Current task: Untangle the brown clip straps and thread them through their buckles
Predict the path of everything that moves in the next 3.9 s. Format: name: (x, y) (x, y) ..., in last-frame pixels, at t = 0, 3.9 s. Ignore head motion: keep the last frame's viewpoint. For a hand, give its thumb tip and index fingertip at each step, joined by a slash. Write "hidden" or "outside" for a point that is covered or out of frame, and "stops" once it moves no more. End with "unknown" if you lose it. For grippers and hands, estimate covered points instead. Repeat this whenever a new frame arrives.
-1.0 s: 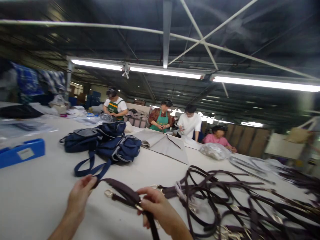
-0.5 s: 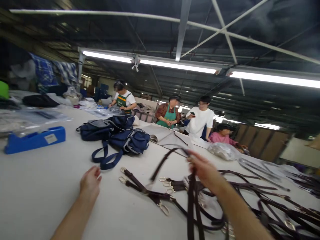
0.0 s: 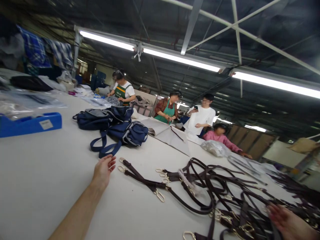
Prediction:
left hand: (112, 159)/(111, 157) (125, 167)/(126, 169)

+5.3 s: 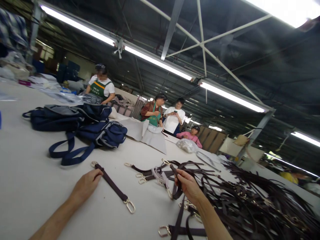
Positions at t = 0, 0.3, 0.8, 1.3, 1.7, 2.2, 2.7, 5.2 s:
white tie strip: (161, 175) (161, 175) (161, 175) (159, 176) (171, 169) (171, 170) (167, 176) (156, 187)
left hand: (101, 174)/(103, 177) (102, 174)/(103, 177) (102, 174)/(105, 177) (101, 175)/(104, 178) (102, 174)/(104, 178) (101, 174)/(104, 178) (102, 174)/(105, 177) (139, 206)/(141, 193)
right hand: (177, 175)/(175, 171) (188, 173)/(186, 166) unknown

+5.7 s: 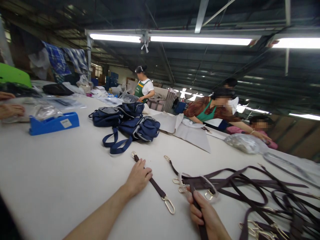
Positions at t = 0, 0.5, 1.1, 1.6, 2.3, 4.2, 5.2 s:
short brown strap with buckle and clip: (153, 182) (126, 198) (137, 187) (159, 188) (163, 212) (162, 228) (158, 218)
long brown strap with tapered end: (198, 210) (187, 201) (172, 206) (174, 208) (180, 208) (168, 201) (175, 210)
left hand: (151, 172)/(152, 173) (142, 171)/(141, 170) (149, 161)/(149, 166) (163, 187)/(167, 176) (172, 204)/(173, 207) (168, 214)/(175, 203) (171, 208)/(174, 212)
right hand: (192, 190)/(186, 188) (186, 191)/(177, 191) (173, 201)/(165, 210) (176, 201)/(167, 210) (184, 193)/(173, 201) unknown

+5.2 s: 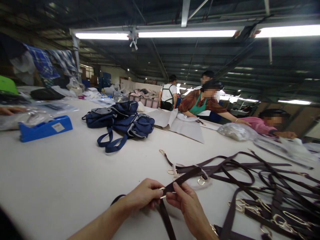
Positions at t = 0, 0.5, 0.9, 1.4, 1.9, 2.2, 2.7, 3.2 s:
short brown strap with buckle and clip: (147, 202) (146, 202) (146, 201) (120, 199) (149, 191) (151, 184) (160, 202) (159, 196)
long brown strap with tapered end: (167, 197) (167, 196) (166, 195) (161, 203) (166, 195) (169, 193) (174, 201) (181, 205)
left hand: (164, 196)/(168, 199) (160, 195)/(166, 195) (159, 194)/(165, 193) (162, 191)/(166, 190) (160, 183)/(163, 177) (156, 196)/(164, 183) (167, 215)/(174, 206) (164, 206)/(169, 200)
right hand: (171, 182)/(170, 182) (171, 181)/(169, 182) (170, 182)/(168, 182) (164, 193)/(160, 190) (170, 183)/(160, 183) (172, 186)/(164, 192) (172, 187)/(170, 185) (180, 187)/(187, 204)

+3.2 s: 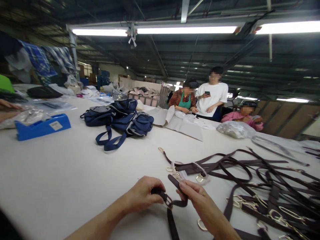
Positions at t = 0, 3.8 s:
long brown strap with tapered end: (179, 202) (164, 202)
left hand: (163, 203)/(167, 196) (156, 197)/(153, 193)

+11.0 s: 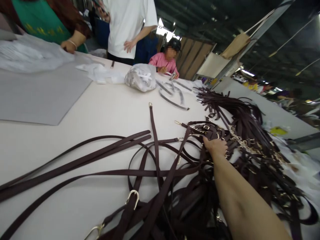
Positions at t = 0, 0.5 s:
bunch of brown clip straps: (210, 135) (227, 141)
right hand: (206, 136)/(218, 137) (240, 133)/(238, 139)

